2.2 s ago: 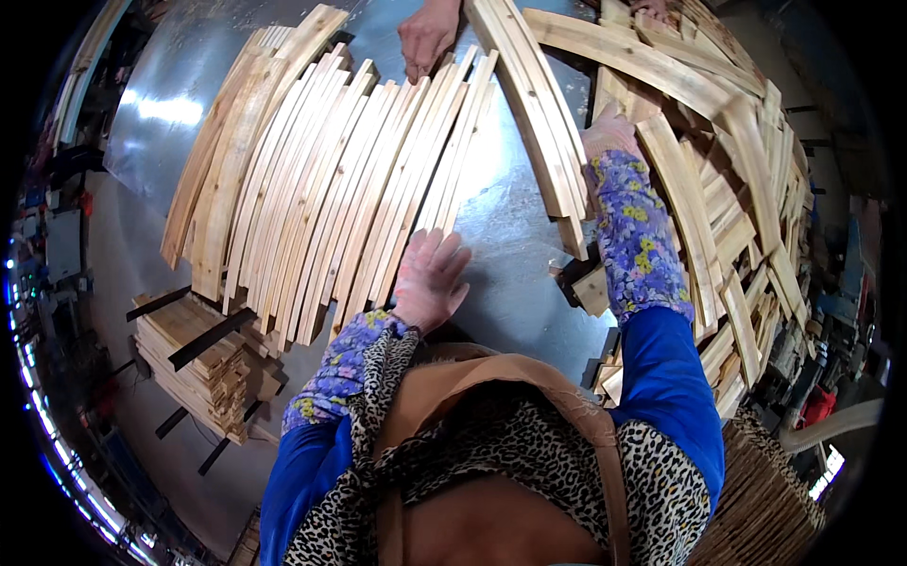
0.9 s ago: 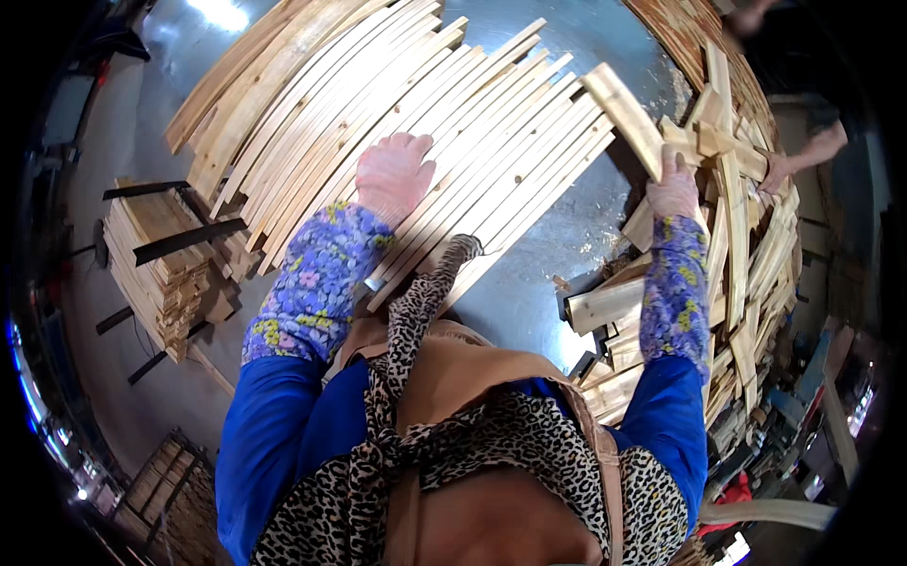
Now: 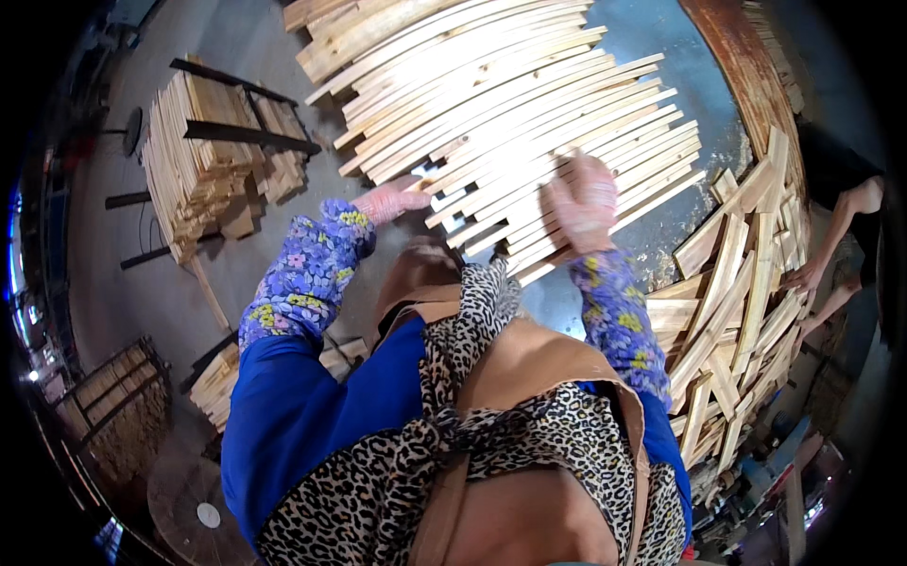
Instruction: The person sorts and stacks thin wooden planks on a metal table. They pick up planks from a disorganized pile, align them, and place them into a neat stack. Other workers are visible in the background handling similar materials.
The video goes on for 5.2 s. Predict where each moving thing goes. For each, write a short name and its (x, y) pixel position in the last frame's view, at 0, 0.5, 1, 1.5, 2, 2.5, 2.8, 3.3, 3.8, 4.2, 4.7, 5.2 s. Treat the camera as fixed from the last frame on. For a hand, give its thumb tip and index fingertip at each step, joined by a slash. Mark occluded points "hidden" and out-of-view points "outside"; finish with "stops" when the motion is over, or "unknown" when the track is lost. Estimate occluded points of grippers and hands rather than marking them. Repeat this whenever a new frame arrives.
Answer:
large bundle of wooden planks: (517, 141) (503, 129) (503, 129) (529, 134) (615, 176) (643, 167) (849, 169) (637, 304) (538, 231) (559, 195) (553, 148) (515, 168)
pale wooden plank: (616, 226) (616, 226) (616, 226) (623, 224) (682, 234) (712, 237) (870, 289) (693, 449) (598, 317) (623, 280) (611, 218) (579, 230)
left hand: (428, 193)/(433, 183) (482, 142)/(477, 12) (423, 13)/outside (356, 115)/(353, 108) (509, 132)/(514, 142) (497, 93)/(526, 113) outside (531, 46)/(574, 68) (457, 140)/(469, 125) (458, 136)/(470, 104) (461, 79)/(461, 68) (469, 80)/(472, 70)
right hand: (554, 185)/(576, 153) outside (655, 225)/(665, 231) (629, 219)/(618, 216) (684, 227)/(668, 214) (703, 220)/(682, 199) (816, 253)/(809, 212) (702, 299)/(690, 274) (598, 307)/(588, 286) (593, 281)/(597, 264) (573, 220)/(585, 223) (558, 227)/(560, 233)

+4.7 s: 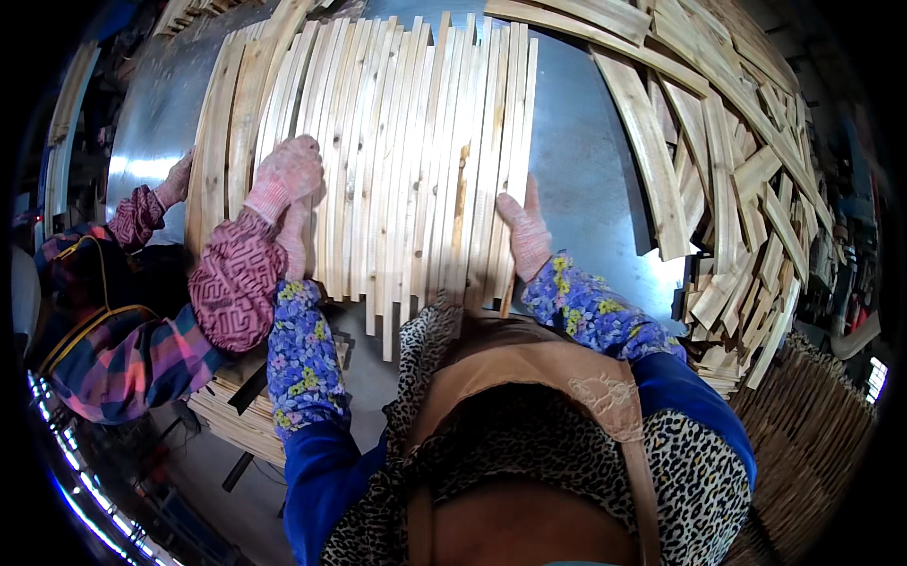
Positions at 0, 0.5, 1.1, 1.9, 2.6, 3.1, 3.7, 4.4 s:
large bundle of wooden planks: (418, 163) (421, 196) (411, 188) (416, 171) (410, 174) (398, 176) (379, 135) (371, 145)
pale wooden plank: (522, 170) (519, 194) (519, 159) hidden hidden hidden hidden hidden
tan wooden plank: hidden hidden hidden hidden hidden hidden (608, 17) (562, 137)
left hand: (299, 204)/(294, 188) (316, 180)/(311, 166) (514, 262)/(490, 231) (439, 239)/(418, 218) (441, 240)/(417, 210) (383, 224)/(364, 199) (536, 87)/(521, 51) (513, 53)/(510, 17)
right hand: (501, 196)/(521, 173) (502, 205)/(517, 196) (519, 172)/(497, 178) (464, 73)/(474, 51) (485, 83)/(490, 64) (534, 135)/(544, 122) (553, 63)/(595, 41) (576, 244)/(603, 211)

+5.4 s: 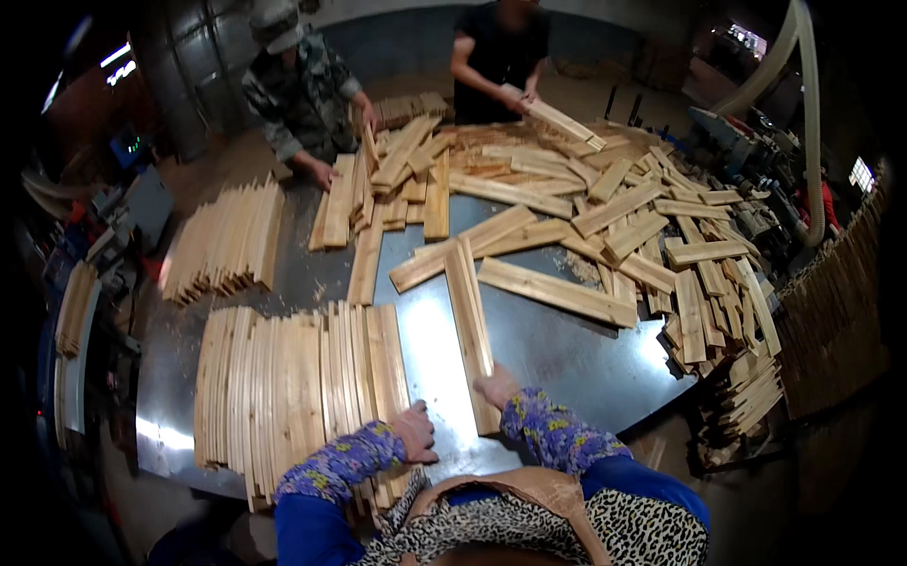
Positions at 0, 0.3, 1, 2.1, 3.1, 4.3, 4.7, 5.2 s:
tan wooden plank: (471, 333) (415, 370) (392, 361) (416, 366) hidden hidden hidden hidden
knotty wooden plank: (461, 248) (461, 248) (462, 250) (446, 363) (403, 373) hidden hidden hidden
tan wooden plank: (524, 238) (524, 238) (524, 238) (482, 321) (449, 379) hidden hidden hidden
pale wooden plank: (557, 291) (557, 291) (557, 291) (557, 291) (557, 291) (449, 356) (491, 322) (489, 351)
pale wooden plank: hidden hidden hidden hidden hidden (599, 238) (591, 258) (501, 345)
left hand: (433, 460)/(418, 443) (424, 436)/(401, 428) (430, 419)/(405, 398) (459, 382)/(447, 386) (431, 432)/(412, 425) (434, 442)/(419, 437) (441, 401)/(421, 388) (494, 427)/(471, 419)
right hand: (477, 380)/(483, 369) (417, 443)/(426, 426) (505, 255)/(495, 234) (486, 341)/(488, 339) (443, 417)/(448, 397) (587, 299)/(597, 274) (586, 287)/(592, 278) (582, 318)/(587, 310)

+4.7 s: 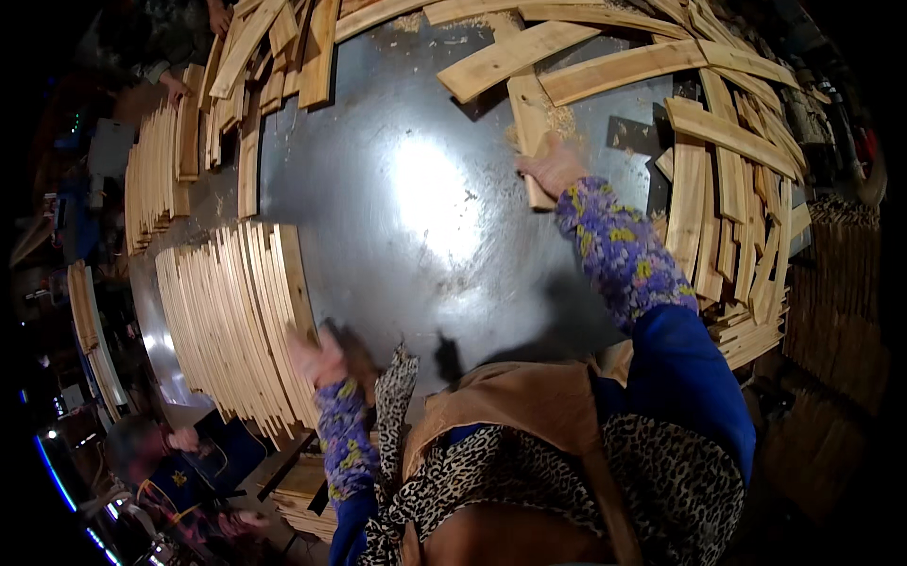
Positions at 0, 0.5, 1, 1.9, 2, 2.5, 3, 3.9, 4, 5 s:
pale wooden plank: (295, 290) (278, 346) (278, 346) hidden hidden hidden hidden hidden hidden hidden
pale wooden plank: (530, 120) (384, 257) (297, 311) hidden hidden hidden hidden hidden hidden hidden
knotty wooden plank: (513, 57) (513, 57) (477, 174) (340, 312) (351, 324) stops
pale wooden plank: (686, 205) (686, 205) (686, 205) (692, 178) (694, 178) (671, 210) (608, 179) hidden hidden hidden
small bunch of wooden planks: hidden (594, 96) (594, 96) (594, 96) (594, 96) (602, 93) (593, 169) (571, 167) (573, 173) (524, 181)
long wooden plank: hidden hidden hidden (366, 222) (366, 222) (366, 222) (366, 222) (366, 222) (366, 222) (375, 243)
left hand: (324, 328)/(302, 317) (390, 348)/(369, 336) (351, 338)/(337, 324) (357, 321)/(329, 313) (390, 288)/(362, 277) (568, 151)/(544, 104) (602, 244)/(576, 215) (571, 238)/(530, 216) (576, 254)/(533, 229) (377, 255)/(337, 236)
right hand: (521, 163)/(539, 144) (501, 218)/(517, 200) (471, 198)/(475, 197) (663, 232)/(692, 218) (667, 226)/(695, 213) (681, 246)/(678, 227) (596, 203)/(587, 183) (589, 207)/(563, 208) (582, 208)/(555, 208) (562, 243)/(554, 225)

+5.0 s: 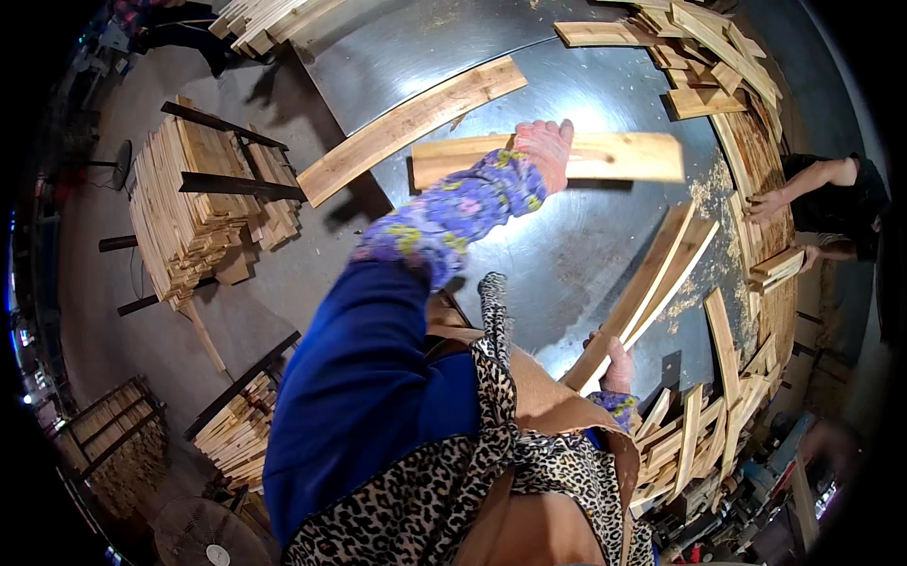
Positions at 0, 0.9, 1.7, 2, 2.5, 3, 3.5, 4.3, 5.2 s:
knotty wooden plank: (408, 125) (418, 99) (596, 231) (565, 220) (509, 169) hidden hidden hidden hidden
small bunch of wooden planks: (645, 290) (606, 284) (601, 247) (583, 240) (530, 185) (554, 161) (568, 199) stops
long wooden plank: (553, 158) (612, 112) stops
wide wooden plank: hidden hidden hidden hidden hidden hidden (674, 420) (675, 354) (599, 346)
left hand: (554, 167)/(563, 120) (362, 166)/(380, 149) (538, 298)/(548, 238) (547, 259)/(538, 254) (450, 163)/(446, 148) (514, 153)/(508, 132) (644, 412)/(640, 391) (604, 368)/(599, 347) (620, 334)/(616, 307)
right hand: (612, 341)/(609, 325) (582, 302)/(601, 304) (554, 275)/(543, 267) (574, 251)/(559, 242) (480, 200)/(502, 193) (639, 386)/(658, 390) (653, 456)/(634, 466) (632, 385)/(651, 381) (559, 349)/(574, 338)

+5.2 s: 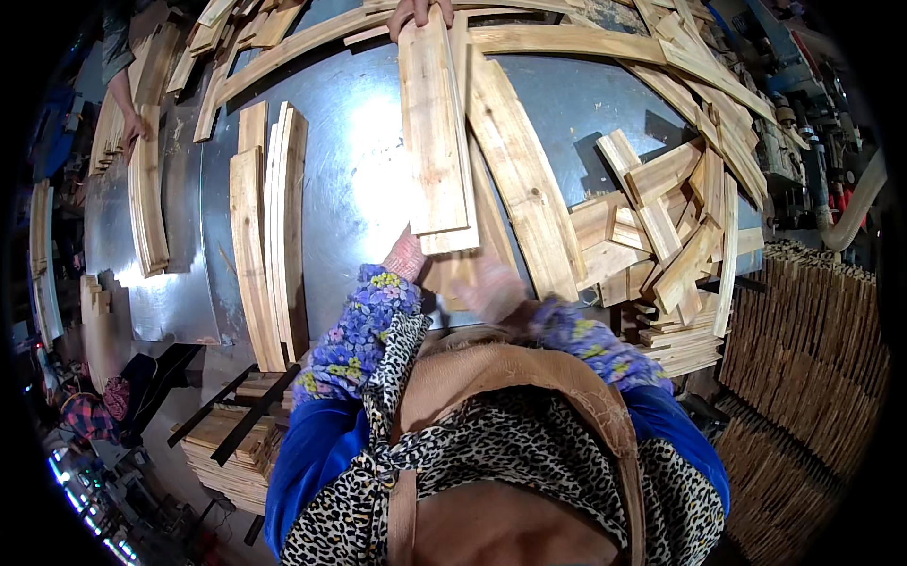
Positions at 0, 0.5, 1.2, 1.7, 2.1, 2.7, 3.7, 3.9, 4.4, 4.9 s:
small bunch of wooden planks: (286, 226) (286, 226) (286, 226) (286, 226) (286, 226) (275, 212) (261, 273) stops
wide wooden plank: (475, 233) (396, 198) (329, 281) (207, 255) (210, 271) stops
pair of wide wooden planks: (439, 127) (439, 113) (444, 149) (444, 149) (444, 149) (444, 149) (437, 195) (409, 208) (354, 251) (265, 254)
pale wooden plank: hidden hidden (385, 161) (387, 164) (403, 134) (300, 217) (276, 258) stops
tan wooden plank: hidden hidden hidden hidden hidden (474, 211) (482, 211) (472, 196) (377, 240) (297, 241)
left hand: (454, 212)/(443, 191) (402, 263)/(367, 243) (302, 295)/(288, 269) (233, 284)/(194, 280) (267, 262)/(227, 244) (302, 273)/(254, 253) (437, 235)/(406, 218) (392, 235)/(368, 219) (361, 266)/(373, 257) (335, 321)/(311, 304)
right hand: (453, 281)/(461, 252) (439, 129)/(444, 121) (419, 290)/(407, 255) (413, 240)/(432, 177) (449, 205)/(452, 163) (332, 312)/(325, 270) (482, 253)/(497, 226) (479, 266)/(503, 220) (382, 283)/(377, 248) (393, 221)/(380, 202)

